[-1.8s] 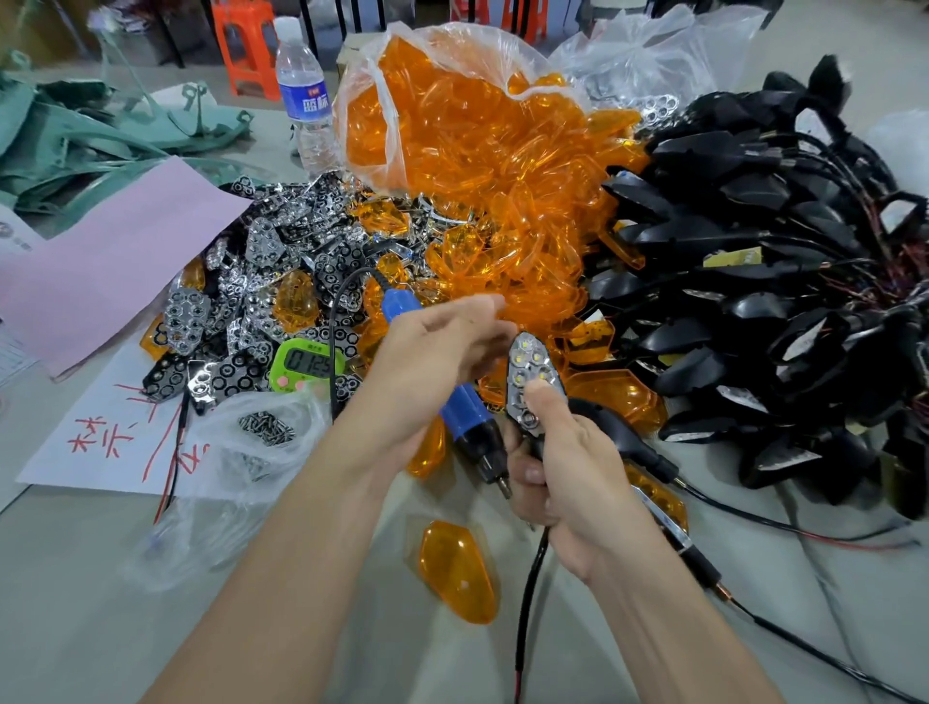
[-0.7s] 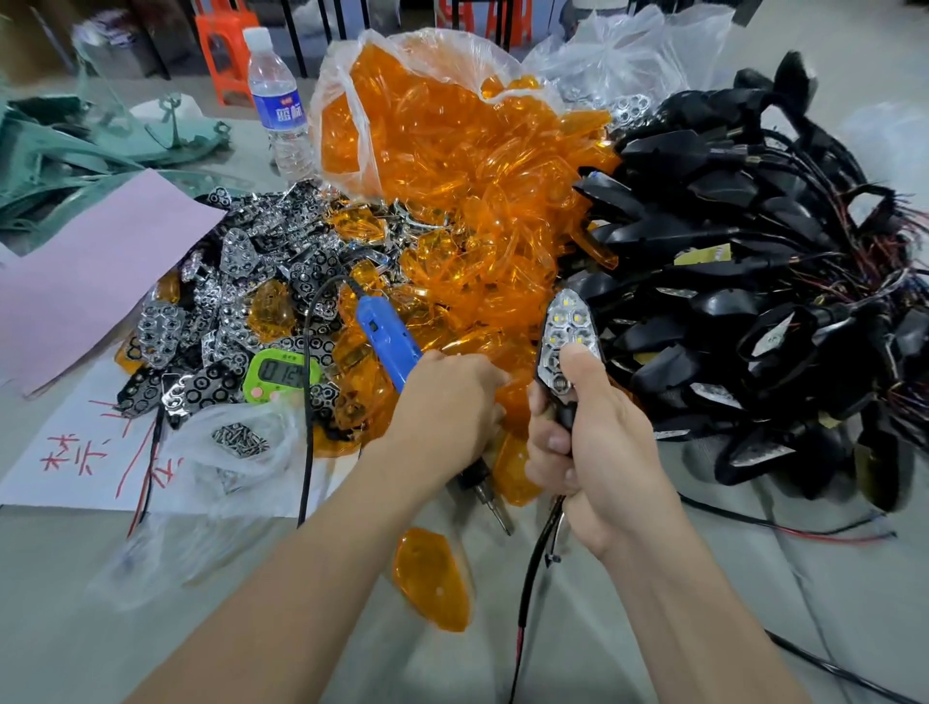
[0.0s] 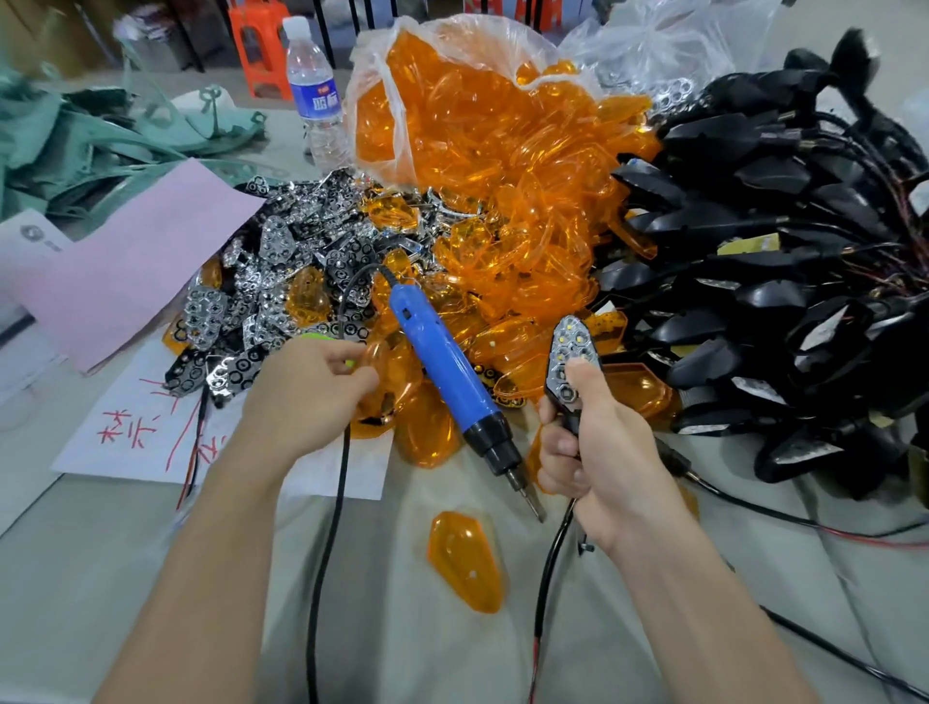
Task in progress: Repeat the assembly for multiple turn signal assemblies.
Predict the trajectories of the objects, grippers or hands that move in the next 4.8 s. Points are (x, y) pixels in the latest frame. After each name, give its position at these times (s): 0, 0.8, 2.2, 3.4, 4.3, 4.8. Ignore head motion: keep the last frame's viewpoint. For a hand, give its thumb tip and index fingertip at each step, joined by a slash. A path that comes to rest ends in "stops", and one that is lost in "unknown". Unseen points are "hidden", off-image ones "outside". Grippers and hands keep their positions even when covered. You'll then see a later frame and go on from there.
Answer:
black turn signal housing with LEDs and cable: (570, 366) (585, 368) (560, 356) (539, 366) (542, 384) (645, 373)
blue electric screwdriver: (453, 377) (453, 377) (453, 377) (426, 295) (398, 319) (398, 319)
left hand: (381, 370)/(389, 354) (456, 305)/(460, 269) (331, 282)/(367, 233) (402, 312)/(422, 272) (384, 373)/(410, 355) (530, 392)/(522, 317)
right hand: (568, 361)/(542, 414) (585, 364)/(556, 417) (557, 353)/(532, 409) (540, 366)/(515, 423) (542, 380)/(520, 442) (644, 368)/(611, 419)

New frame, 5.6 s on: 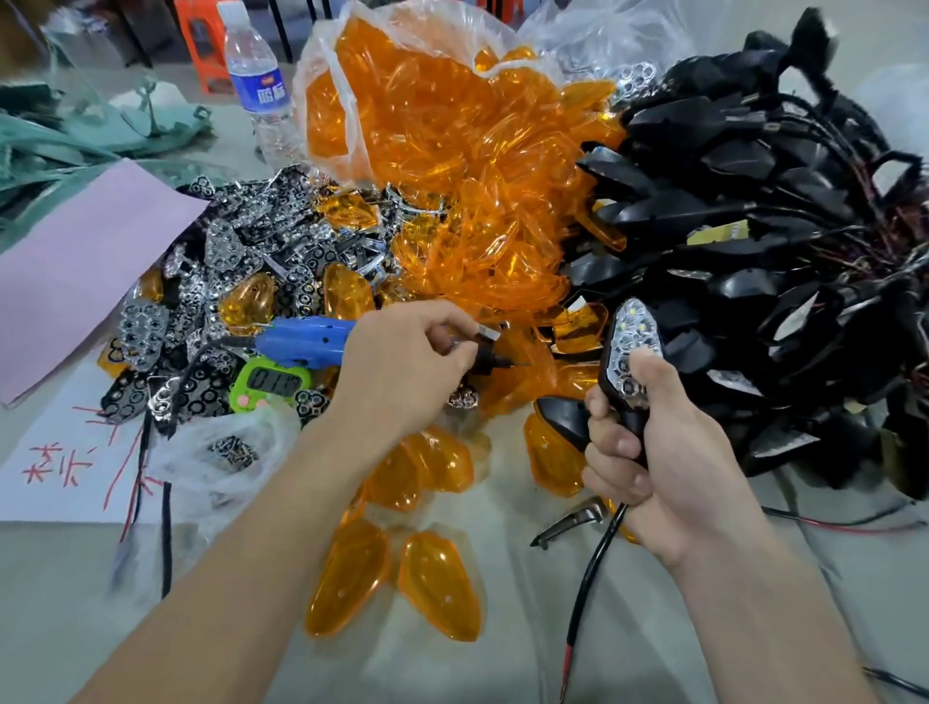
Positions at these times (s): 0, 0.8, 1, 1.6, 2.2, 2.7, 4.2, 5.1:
black turn signal housing with LEDs and cable: (631, 356) (536, 366) (500, 385) (479, 420) (500, 426) (493, 437) (478, 417) (444, 427)
amber lens with chrome strip: (511, 366) (468, 327) (475, 374) (466, 398) (468, 426) (475, 411) (472, 401) (428, 448)
left hand: (467, 342)/(477, 327) (464, 302)/(501, 301) (483, 372)/(505, 340) (509, 376)/(507, 333) (459, 445)/(509, 375) (467, 404)/(469, 343) (470, 316)/(500, 355) (411, 332)/(438, 391)
right hand: (633, 353)/(600, 413) (534, 364)/(510, 423) (495, 374)/(471, 439) (511, 366)/(421, 460) (512, 366)/(455, 434) (512, 372)/(438, 458) (482, 381)/(468, 460) (396, 460)/(409, 434)

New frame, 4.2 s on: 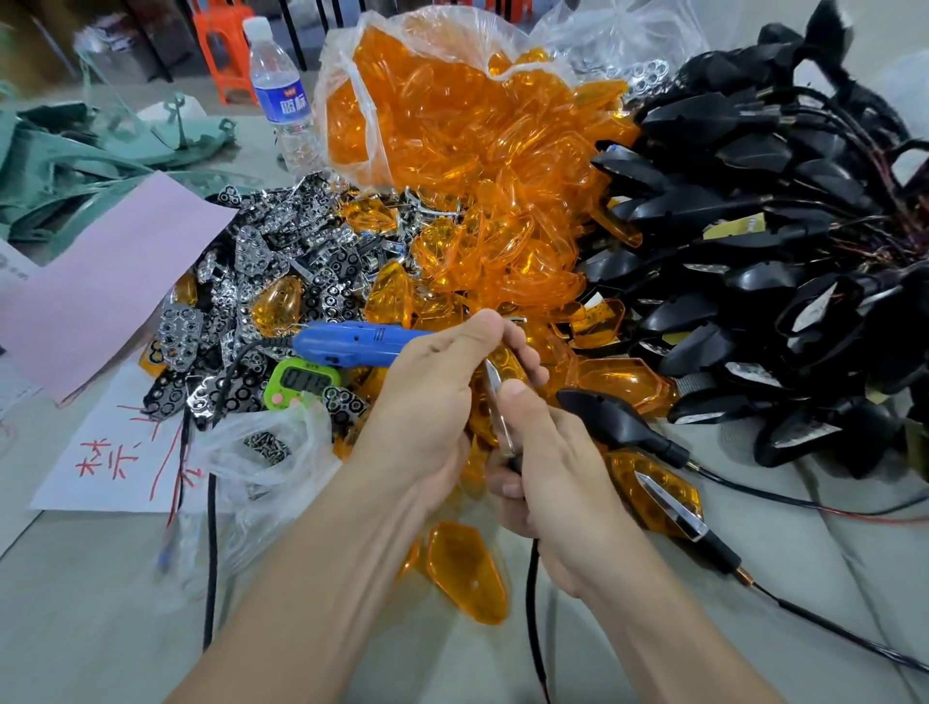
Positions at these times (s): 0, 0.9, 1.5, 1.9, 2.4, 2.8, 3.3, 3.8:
black turn signal housing with LEDs and cable: (504, 406) (473, 415) (492, 395) (496, 387) (495, 414) (485, 412) (469, 358) (482, 393)
amber lens with chrome strip: (498, 392) (458, 435) (531, 393) (534, 396) (485, 386) (476, 386) (500, 357) (476, 363)
left hand: (493, 311)/(523, 347) (441, 326)/(465, 383) (511, 370)/(534, 327) (503, 378)/(552, 337) (475, 314)/(515, 389) (472, 297)/(507, 361) (481, 337)/(499, 286) (464, 302)/(522, 319)
right hand: (507, 372)/(495, 448) (431, 445)/(439, 423) (528, 368)/(470, 468) (532, 360)/(480, 468) (499, 393)/(441, 436) (476, 373)/(431, 424) unknown

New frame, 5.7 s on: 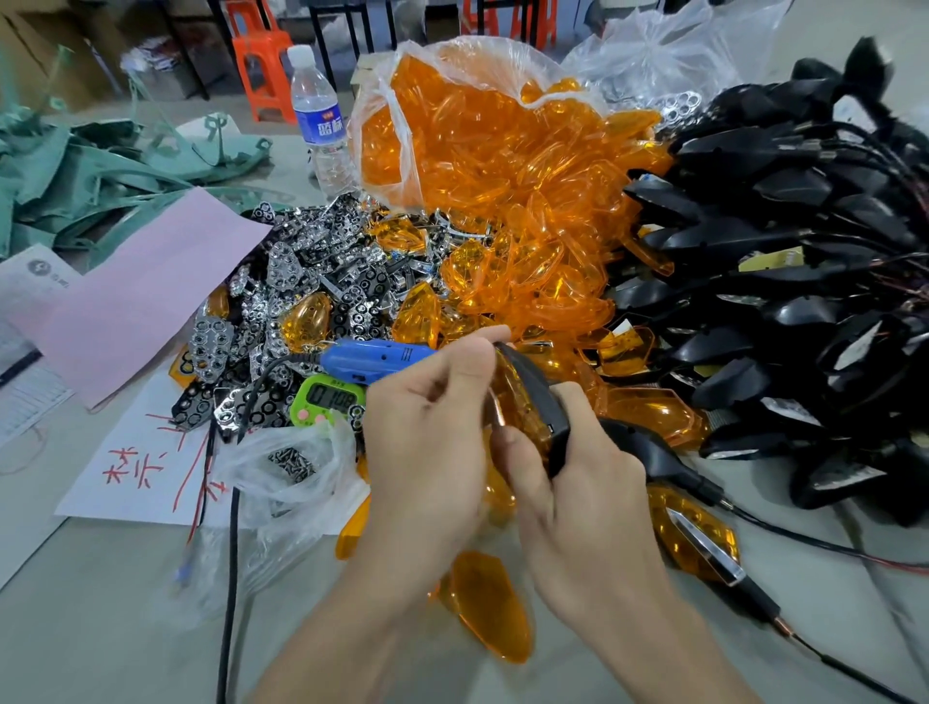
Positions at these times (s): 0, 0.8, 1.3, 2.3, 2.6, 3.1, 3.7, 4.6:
black turn signal housing with LEDs and cable: (537, 406) (529, 450) (525, 430) (526, 460) (522, 453) (518, 442) (500, 400) (505, 412)
amber lens with chrome strip: (514, 409) (538, 433) (564, 432) (529, 415) (522, 428) (509, 396) (476, 403) (500, 389)
left hand: (495, 339)/(521, 333) (512, 356)/(568, 359) (546, 385)/(574, 365) (511, 363)/(504, 432) (501, 355)/(498, 426) (486, 356)/(526, 399) (463, 334)/(500, 382) (331, 377)/(348, 385)
right hand: (497, 420)/(503, 409) (549, 414)/(500, 452) (565, 402)/(521, 490) (495, 440)/(492, 480) (539, 400)/(474, 436) (509, 410)/(483, 448) (470, 418)/(464, 383) (528, 373)/(471, 428)

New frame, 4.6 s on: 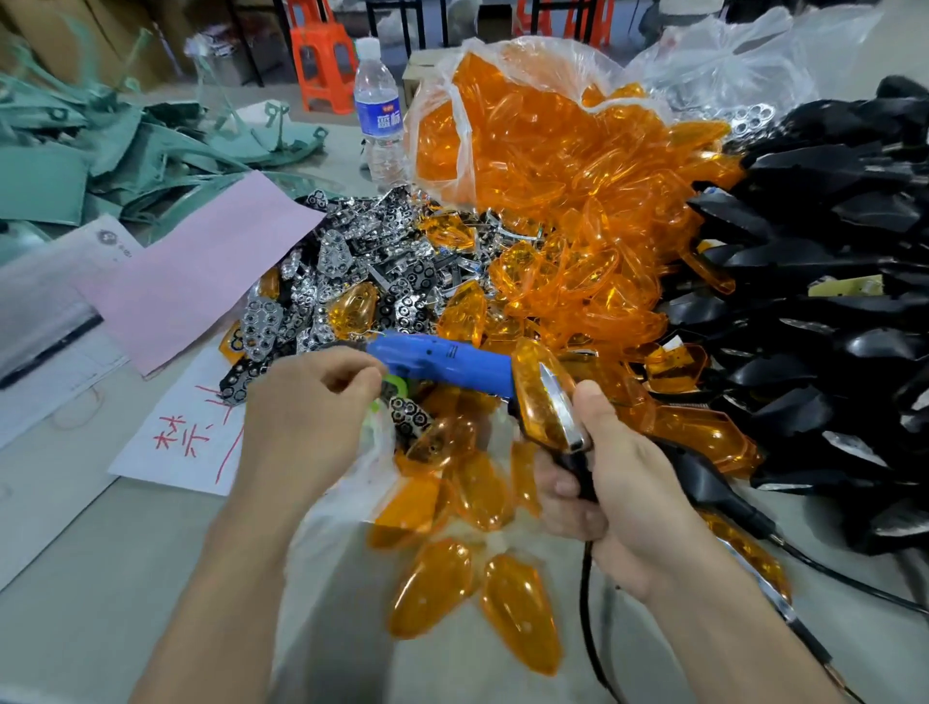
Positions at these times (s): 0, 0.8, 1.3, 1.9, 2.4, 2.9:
black turn signal housing with LEDs and cable: (552, 421) (545, 401) (491, 398) (489, 449) (499, 441) (490, 397)
amber lens with chrome strip: (549, 396) (572, 389) (476, 432) (492, 487) (505, 480) (521, 452)
small screw: hidden hidden (418, 375) (477, 412) hidden hidden
left hand: (378, 368)/(394, 378) (334, 414)/(336, 437) (425, 392)/(415, 353) (462, 398)/(471, 407) (454, 431)/(487, 405) (519, 380)/(559, 394)
right hand: (582, 384)/(513, 433) (581, 374)/(525, 446) (465, 453)/(528, 426) (488, 488)/(548, 423) (491, 482)/(553, 430) (544, 416)/(536, 353)

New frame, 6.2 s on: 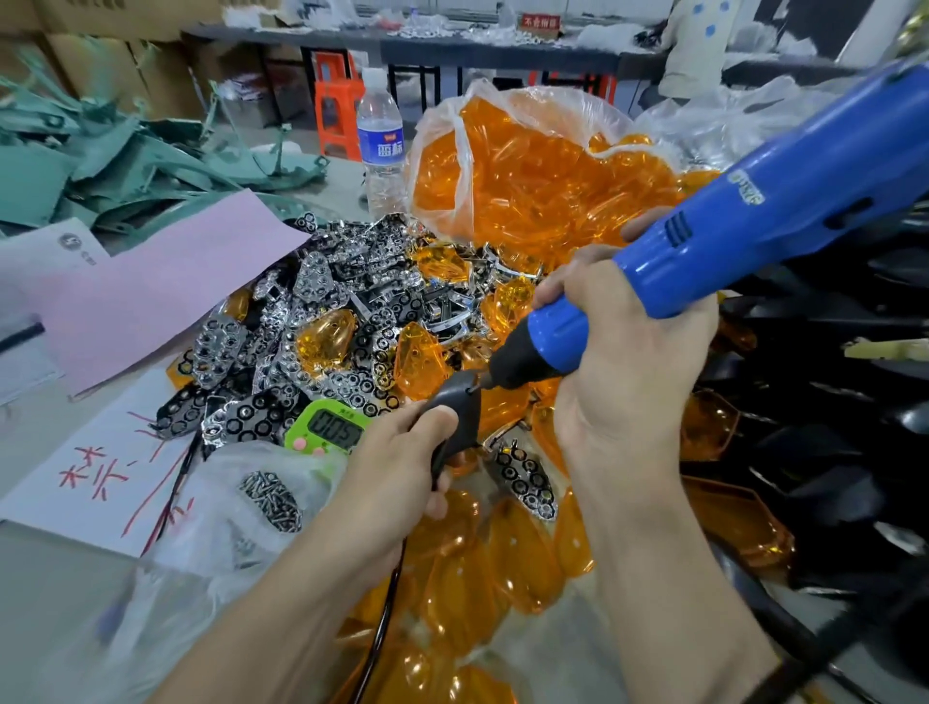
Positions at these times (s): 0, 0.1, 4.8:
left hand: (447, 417)/(469, 417) (444, 416)/(466, 416) (474, 443)/(438, 451)

